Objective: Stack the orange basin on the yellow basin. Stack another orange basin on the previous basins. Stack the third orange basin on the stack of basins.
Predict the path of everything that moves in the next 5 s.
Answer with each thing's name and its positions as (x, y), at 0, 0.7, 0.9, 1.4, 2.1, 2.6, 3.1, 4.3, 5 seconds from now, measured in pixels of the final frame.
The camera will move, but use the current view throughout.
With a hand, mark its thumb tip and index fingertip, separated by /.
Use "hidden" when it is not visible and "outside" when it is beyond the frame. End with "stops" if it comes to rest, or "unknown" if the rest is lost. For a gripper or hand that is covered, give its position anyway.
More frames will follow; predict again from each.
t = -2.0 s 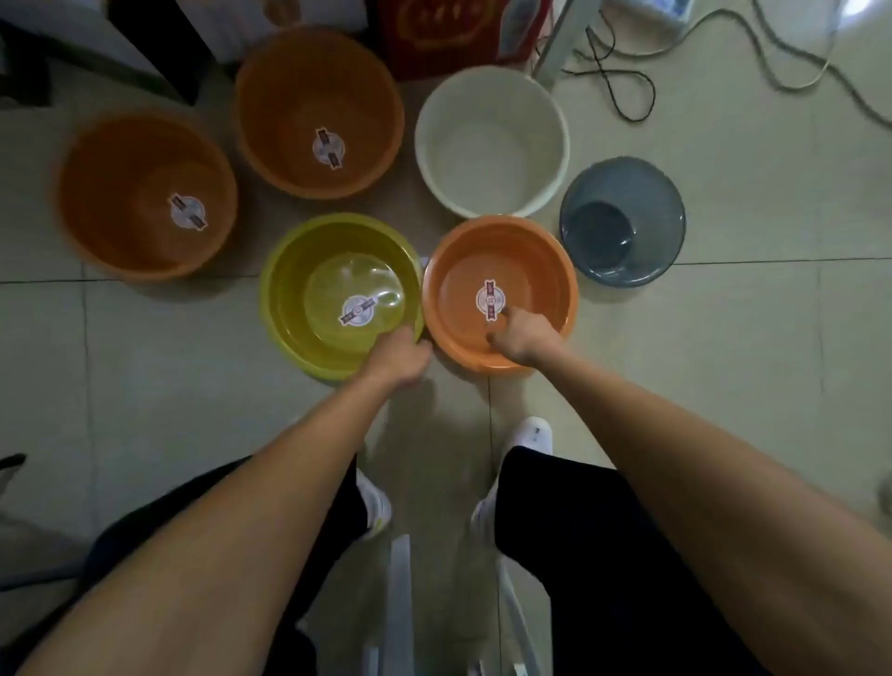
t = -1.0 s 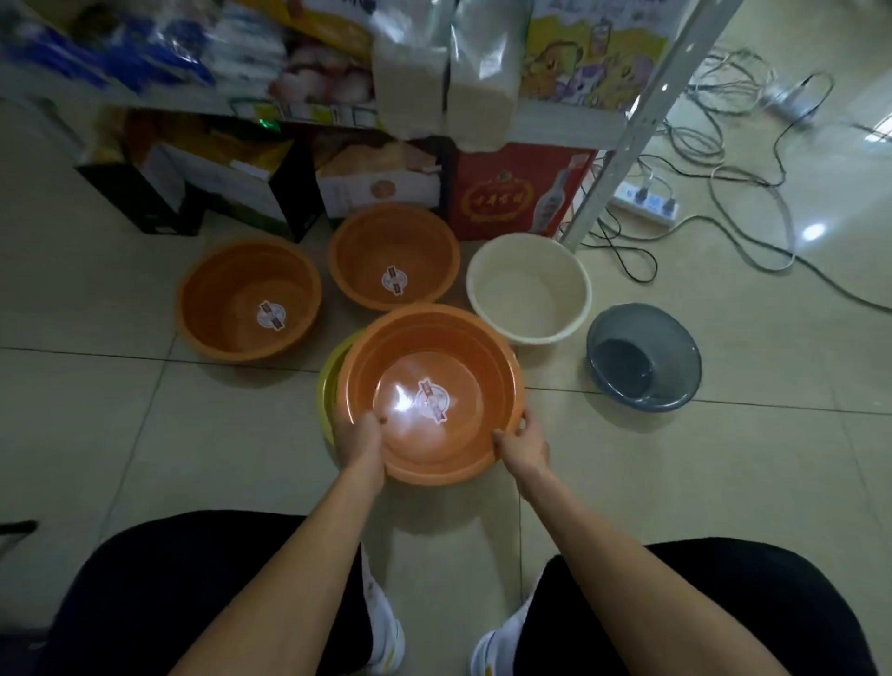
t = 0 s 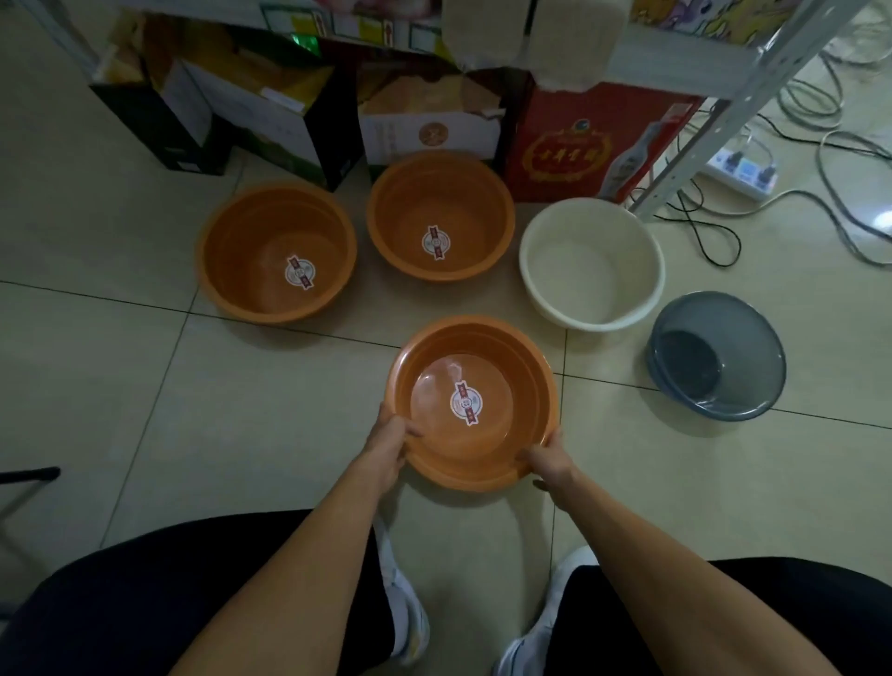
orange plastic basin: (472, 403) (461, 388) (459, 387) (459, 389) hidden hidden hidden hidden hidden
orange plastic basin: (440, 217) (440, 217) (440, 217) (439, 233) (461, 369) (459, 391) (452, 355) (444, 378) hidden
orange plastic basin: (276, 254) (276, 254) (276, 254) (276, 254) (276, 254) (276, 254) (276, 254) (443, 307) (452, 358)
left hand: (424, 439)/(413, 403) (420, 279)/(416, 275) (420, 261)/(408, 263) (422, 243)/(417, 247) (392, 414)/(390, 405) (415, 426)/(374, 414) (348, 311)/(338, 327) (383, 350)/(382, 335) (405, 392)/(387, 399)
right hand: (505, 447)/(540, 423) (501, 408)/(542, 364) (498, 410)/(545, 364) (489, 412)/(542, 365) (549, 390)/(557, 370) (484, 438)/(540, 395) (460, 363)/(474, 328) (521, 328)/(530, 332) (510, 380)/(534, 370)

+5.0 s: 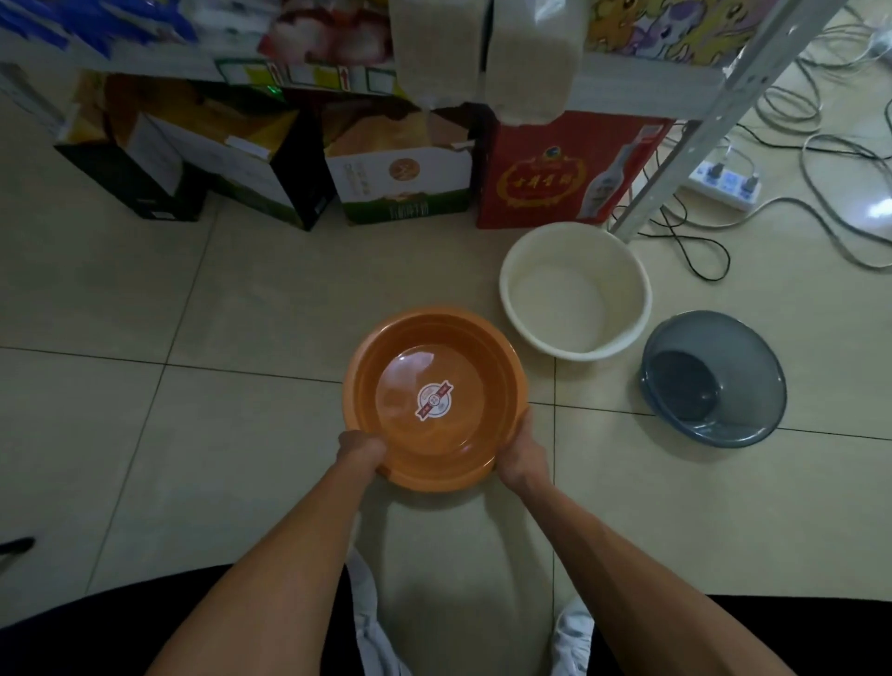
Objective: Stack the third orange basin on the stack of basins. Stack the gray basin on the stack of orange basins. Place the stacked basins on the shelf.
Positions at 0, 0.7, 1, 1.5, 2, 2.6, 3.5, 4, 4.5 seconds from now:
orange plastic basin: (435, 399) (475, 294) (615, 261) (566, 354) (557, 391) (557, 390) (559, 392) (549, 391) (549, 387)
gray translucent basin: (712, 379) (712, 379) (712, 379) (712, 379) (712, 379) (692, 395) (540, 389) stops
left hand: (387, 439)/(370, 446) (404, 343)/(383, 322) (560, 320)/(514, 256) (529, 398)/(509, 350) (523, 417)/(501, 373) (508, 407)/(507, 376) (486, 390)/(470, 376) (512, 420)/(468, 369) (493, 420)/(474, 396)
right hand: (493, 422)/(520, 408) (537, 361)/(538, 350) (621, 343)/(626, 342) (588, 418)/(581, 425) (641, 442)/(611, 464) (683, 431)/(674, 444) (600, 438)/(604, 442) (580, 449)/(649, 429) (582, 448)/(620, 439)

